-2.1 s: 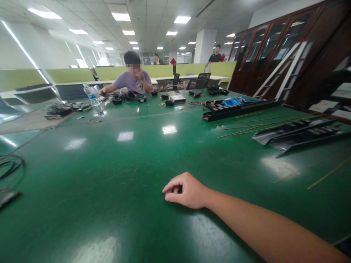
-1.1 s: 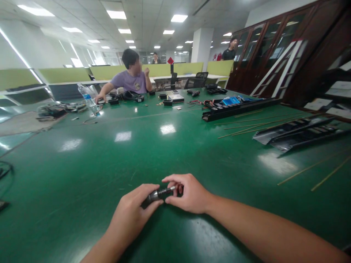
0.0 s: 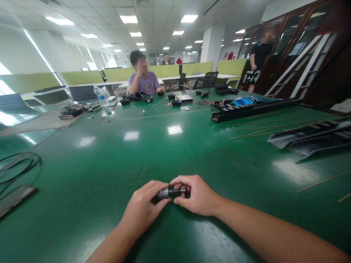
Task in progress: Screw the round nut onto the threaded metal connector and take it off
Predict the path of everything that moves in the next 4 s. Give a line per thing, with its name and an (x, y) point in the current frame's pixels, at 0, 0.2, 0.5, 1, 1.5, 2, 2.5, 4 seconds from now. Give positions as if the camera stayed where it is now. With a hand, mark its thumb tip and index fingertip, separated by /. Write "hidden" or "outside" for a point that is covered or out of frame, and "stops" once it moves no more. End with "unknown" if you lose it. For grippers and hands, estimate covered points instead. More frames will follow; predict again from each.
right hand: (176, 202)/(170, 189) (177, 201)/(170, 190) (177, 199)/(169, 187) (177, 198)/(169, 188) (173, 196)/(168, 190) (175, 196)/(170, 192) (175, 196)/(172, 193) (177, 193)/(174, 191)

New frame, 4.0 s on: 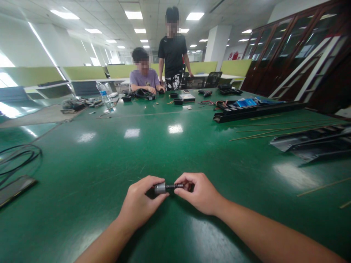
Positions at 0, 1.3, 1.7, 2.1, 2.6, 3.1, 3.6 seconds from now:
small ridged metal nut: (177, 186) (181, 183) (181, 182) stops

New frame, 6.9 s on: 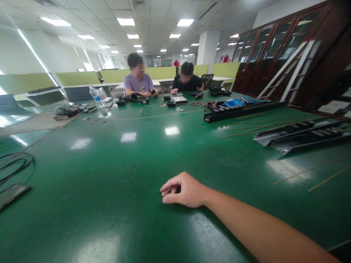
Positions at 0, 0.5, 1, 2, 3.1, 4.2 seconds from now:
metal connector with threaded shaft: hidden hidden (105, 189) (156, 186) (158, 187) (158, 188)
right hand: (162, 204)/(159, 193) (163, 204)/(159, 193) (164, 195)/(161, 187) (166, 193)/(161, 181) (167, 192)/(161, 185) (167, 192)/(162, 187)

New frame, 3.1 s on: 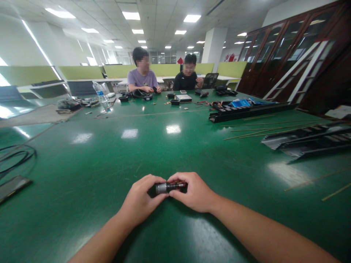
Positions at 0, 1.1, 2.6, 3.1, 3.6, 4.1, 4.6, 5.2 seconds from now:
metal connector with threaded shaft: (163, 188) (163, 189) (162, 190) (161, 189) (161, 188) (159, 187) (159, 186) (157, 185)
left hand: (165, 193)/(166, 184) (166, 193)/(167, 185) (164, 194)/(165, 187) (164, 192)/(164, 185) (164, 192)/(164, 184) (163, 191)/(162, 183) (162, 190)/(161, 181) (159, 189)/(159, 180)
right hand: (172, 194)/(167, 186) (173, 194)/(167, 188) (170, 193)/(168, 191) (171, 191)/(169, 190) (172, 191)/(169, 189) (172, 188)/(170, 187) stops

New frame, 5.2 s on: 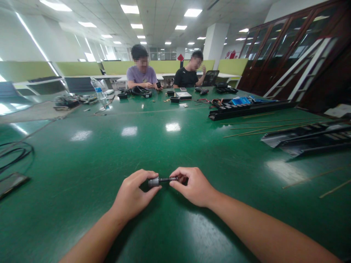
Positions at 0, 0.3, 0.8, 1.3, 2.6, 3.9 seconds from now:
metal connector with threaded shaft: (155, 182) (154, 181) (154, 180) (153, 180) (136, 166) hidden

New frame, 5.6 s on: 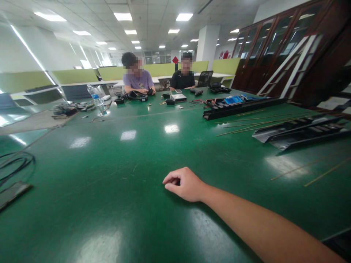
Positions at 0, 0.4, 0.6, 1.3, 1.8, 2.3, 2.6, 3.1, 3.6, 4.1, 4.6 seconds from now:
metal connector with threaded shaft: hidden hidden (129, 177) (155, 179) stops
right hand: (167, 187)/(163, 186) (168, 184)/(165, 183) (170, 179)/(166, 176) (167, 186)/(164, 176) (167, 186)/(164, 179) (166, 185)/(163, 179) (167, 184)/(163, 180) stops

